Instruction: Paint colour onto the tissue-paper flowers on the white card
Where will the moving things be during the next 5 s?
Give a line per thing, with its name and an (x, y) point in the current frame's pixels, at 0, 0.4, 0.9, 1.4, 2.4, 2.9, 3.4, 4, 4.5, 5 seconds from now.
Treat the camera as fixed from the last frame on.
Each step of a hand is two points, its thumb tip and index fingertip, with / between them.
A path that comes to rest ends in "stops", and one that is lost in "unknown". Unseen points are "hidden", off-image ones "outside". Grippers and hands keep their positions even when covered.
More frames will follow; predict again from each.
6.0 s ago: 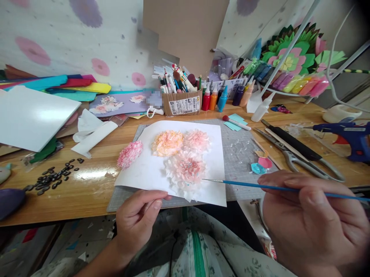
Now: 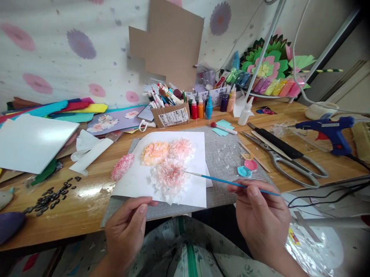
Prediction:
thin blue paintbrush: (232, 183) (227, 184) (231, 180) (230, 182) (262, 175) (282, 179) (316, 174) (299, 176) (266, 180) hidden
left hand: (145, 202)/(147, 200) (144, 198)/(143, 197) (144, 192)/(141, 193) (148, 194)/(146, 192) (195, 210)/(194, 208) (203, 204)/(203, 210) (177, 210)/(177, 211) (168, 220)/(168, 225) (175, 218)/(180, 223) (176, 220)/(181, 228)
right hand: (250, 185)/(248, 184) (245, 186)/(242, 185) (243, 184)/(243, 183) (244, 186)/(244, 184) (284, 176)/(282, 178) (311, 183)/(309, 184) (352, 175)/(339, 177) (317, 172)/(317, 166) (298, 176)/(290, 177) unknown

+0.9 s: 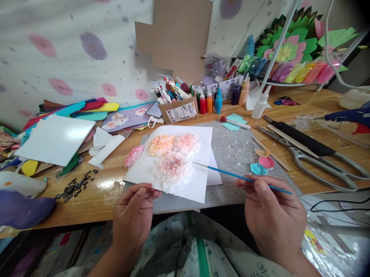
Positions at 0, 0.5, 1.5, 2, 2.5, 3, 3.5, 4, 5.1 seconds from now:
thin blue paintbrush: (242, 178) (241, 179) (279, 173) (306, 179) (353, 174) (328, 175) (285, 178) hidden (221, 183)
left hand: (151, 186)/(148, 187) (155, 188)/(153, 186) (202, 207)/(201, 205) (210, 201)/(211, 208) (183, 206)/(184, 206) (174, 214)/(176, 219) (181, 213)/(187, 218) (182, 215)/(188, 224) (183, 217)/(188, 223)
right hand: (256, 182)/(256, 181) (257, 184)/(258, 182) (308, 174)/(306, 177) (347, 185)/(344, 186) outside (354, 171)/(354, 164) (328, 175)/(317, 177) unknown

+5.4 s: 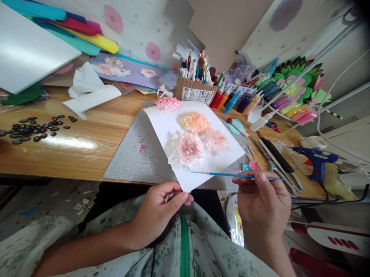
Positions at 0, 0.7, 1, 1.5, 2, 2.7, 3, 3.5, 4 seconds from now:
thin blue paintbrush: (237, 175) (235, 173) (236, 174) (238, 173) (238, 172) (236, 172) (232, 168) (236, 176) (240, 171)
right hand: (258, 173)/(254, 176) (254, 172)/(253, 174) (257, 173)/(255, 175) (257, 170)/(254, 174) (257, 172)/(254, 174) (256, 171)/(252, 173) (253, 167)/(250, 170) (257, 174)/(253, 175) (262, 170)/(257, 172)

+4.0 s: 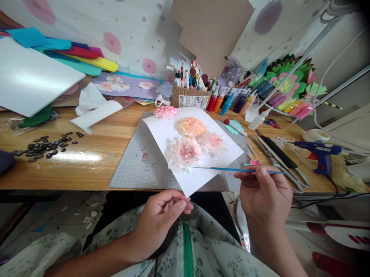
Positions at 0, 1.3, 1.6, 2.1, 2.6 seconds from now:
thin blue paintbrush: (238, 170) (241, 171) (245, 171) (252, 176) (251, 174)
right hand: (258, 168)/(255, 170) (260, 169)/(256, 171) (259, 171)/(258, 172) (257, 176)/(257, 173) (257, 175)/(259, 172)

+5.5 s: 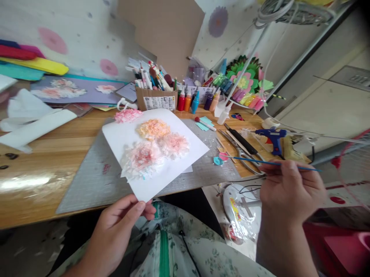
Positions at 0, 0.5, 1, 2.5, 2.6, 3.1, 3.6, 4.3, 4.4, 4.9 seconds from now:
thin blue paintbrush: (274, 164) (201, 164) (200, 164) (198, 168) (197, 167) (202, 164) (202, 166) (197, 168) (203, 166) (204, 163)
left hand: (145, 200)/(147, 204) (148, 201)/(151, 210) (149, 201)/(151, 213) (147, 204)/(152, 210) stops
right hand: (287, 160)/(284, 167) (214, 158)/(213, 162) (213, 159)/(213, 161) (209, 162)/(209, 165) (209, 160)/(209, 163) (213, 158)/(213, 162) (214, 159)/(213, 163) (208, 161)/(208, 164) (213, 160)/(212, 163) (216, 157)/(215, 161)

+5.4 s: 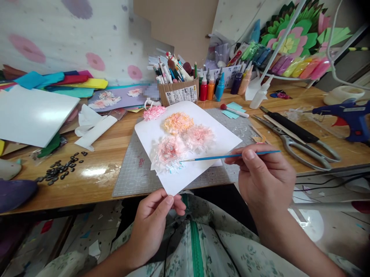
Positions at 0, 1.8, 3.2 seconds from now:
thin blue paintbrush: (230, 156) (270, 138) hidden
left hand: (176, 194)/(179, 198) (166, 186)/(162, 174) (156, 183)/(154, 150)
right hand: (246, 150)/(244, 153) (300, 142)/(291, 143) unknown

